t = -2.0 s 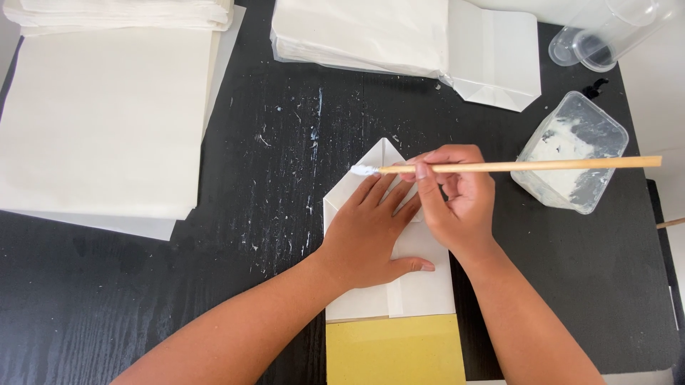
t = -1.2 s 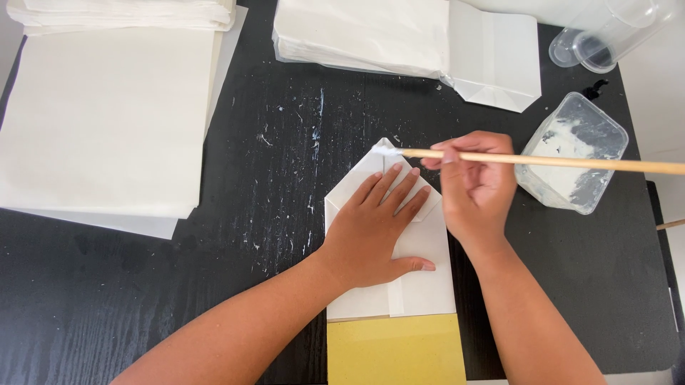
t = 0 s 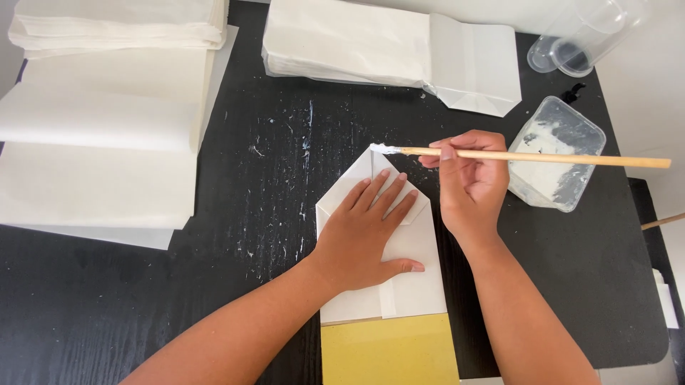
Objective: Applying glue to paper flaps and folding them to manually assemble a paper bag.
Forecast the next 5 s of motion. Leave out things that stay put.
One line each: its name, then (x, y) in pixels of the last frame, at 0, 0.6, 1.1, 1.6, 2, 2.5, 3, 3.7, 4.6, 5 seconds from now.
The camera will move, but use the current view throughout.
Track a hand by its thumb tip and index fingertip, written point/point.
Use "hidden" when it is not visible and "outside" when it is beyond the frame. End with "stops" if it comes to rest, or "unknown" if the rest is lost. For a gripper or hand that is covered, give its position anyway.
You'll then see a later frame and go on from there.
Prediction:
long wooden glue brush: (521, 156) (504, 156) (524, 155) (517, 170) (513, 177) (520, 179) (492, 187) (551, 158) (520, 135) (533, 140)
left hand: (426, 271)/(413, 196) (426, 270)/(414, 198) (425, 270)/(413, 196) (426, 272)/(414, 196) (427, 272)/(414, 196) (427, 271)/(413, 196) (427, 269)/(412, 198) (425, 265)/(423, 213) (380, 202)/(362, 124) (380, 204)/(362, 126)
right hand: (445, 147)/(456, 143) (429, 154)/(437, 149) (454, 145)/(462, 143) (442, 157)/(458, 150) (438, 163)/(452, 150) (445, 164)/(457, 153) (414, 182)/(424, 168) (483, 143)/(503, 129) (469, 130)/(480, 122) (479, 133)/(494, 123)

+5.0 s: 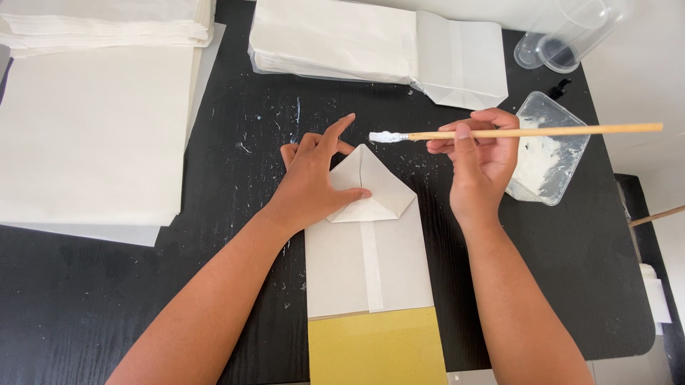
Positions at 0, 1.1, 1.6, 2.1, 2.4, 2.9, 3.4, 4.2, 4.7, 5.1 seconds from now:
long wooden glue brush: (516, 133) (517, 145) (518, 122) (503, 121) (503, 121) (518, 131) (518, 135) (526, 131) (497, 121) (510, 119)
right hand: (463, 126)/(478, 117) (451, 152)/(467, 124) (464, 127)/(480, 110) (462, 124)/(475, 110) (460, 125)/(471, 112) (469, 136)/(485, 113) (457, 149)/(471, 118) (463, 147)/(475, 119) (456, 130)/(463, 116) (463, 131)/(472, 115)

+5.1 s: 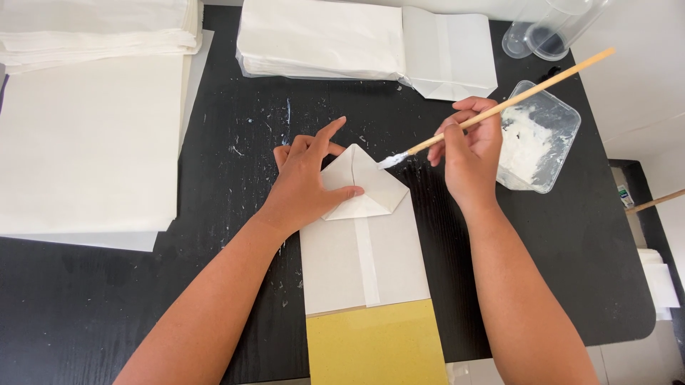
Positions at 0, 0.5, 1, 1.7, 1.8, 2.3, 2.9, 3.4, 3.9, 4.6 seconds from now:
long wooden glue brush: (497, 109) (509, 115) (503, 119) (491, 111) (486, 111) (505, 104) outside (598, 118) (619, 109) (585, 113)
right hand: (451, 124)/(459, 108) (457, 128)/(468, 109) (446, 136)/(453, 113) (447, 116)/(453, 104) (445, 114)/(450, 103) (452, 117)/(460, 101) (648, 110)/(672, 100) (579, 112)/(577, 109) (633, 97)/(642, 91) (352, 214)/(372, 139)

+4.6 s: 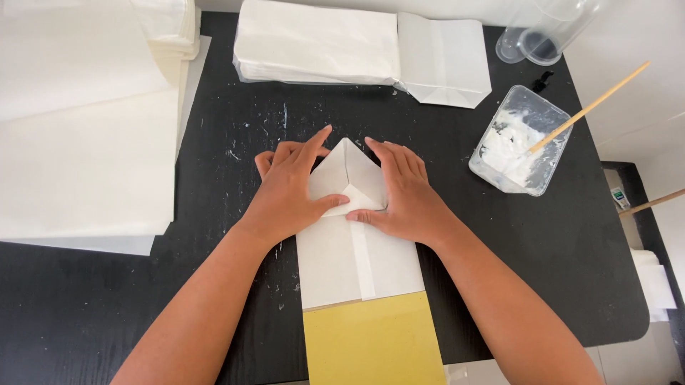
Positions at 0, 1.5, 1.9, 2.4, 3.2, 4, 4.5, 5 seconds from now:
left hand: (347, 200)/(328, 130) (344, 201)/(346, 164) (341, 206)/(343, 171) (343, 206)/(342, 189) (342, 203)/(321, 166) (340, 207)/(335, 178) (330, 201)/(335, 194) (329, 201)/(334, 181)
right hand: (349, 218)/(368, 144) (363, 190)/(360, 160) (362, 192)/(359, 172) (359, 197)/(358, 186) (369, 188)/(370, 164) (364, 197)/(360, 181) (368, 195)/(362, 186) (370, 191)/(368, 172)

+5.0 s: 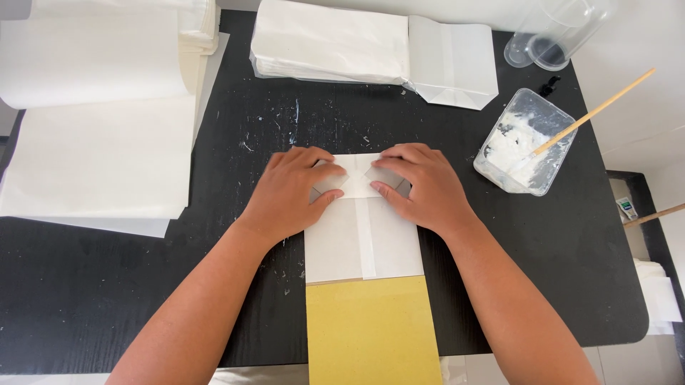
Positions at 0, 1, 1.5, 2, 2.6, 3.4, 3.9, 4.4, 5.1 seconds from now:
white paper bag: (362, 216) (360, 206) (359, 208) (354, 206) (356, 206) (354, 205) stops
left hand: (337, 192)/(343, 175) (341, 189)/(358, 162) (342, 189)/(346, 165) (341, 186)/(353, 166) (345, 193)/(346, 166) (350, 196)/(351, 165) (350, 195)/(355, 163) (346, 192)/(339, 154) (341, 186)/(351, 163)
right hand: (377, 185)/(376, 167) (370, 193)/(364, 164) (368, 195)/(368, 157) (363, 191)/(356, 160) (366, 192)/(359, 170) (365, 191)/(356, 171) (364, 189)/(360, 167) (368, 188)/(376, 154) (368, 191)/(365, 173)

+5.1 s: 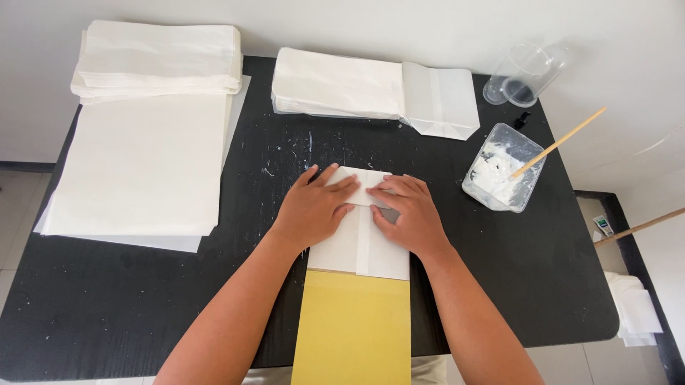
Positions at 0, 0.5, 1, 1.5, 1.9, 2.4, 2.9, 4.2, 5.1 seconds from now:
white paper bag: (360, 220) (361, 220) (360, 220) (360, 220) (361, 228) (371, 261) (444, 182) (431, 157) (463, 82)
yellow and brown cardboard template: (358, 280) (358, 280) (358, 280) (358, 280) (354, 292) (357, 330) (376, 199) (264, 123) (243, 126)
left hand: (351, 206)/(358, 186) (348, 208)/(344, 183) (361, 214)/(365, 192) (341, 204)/(335, 167) (342, 183)/(329, 147) (364, 203)/(356, 175) (352, 242)/(356, 209) (194, 151)/(204, 126) (226, 175)/(244, 174)
right hand: (374, 210)/(370, 194) (384, 209)/(385, 184) (374, 214)/(371, 190) (380, 221)/(387, 176) (392, 197)/(413, 158) (388, 212)/(390, 181) (498, 173)/(496, 169) (497, 176)/(492, 188) (472, 121)/(481, 101)

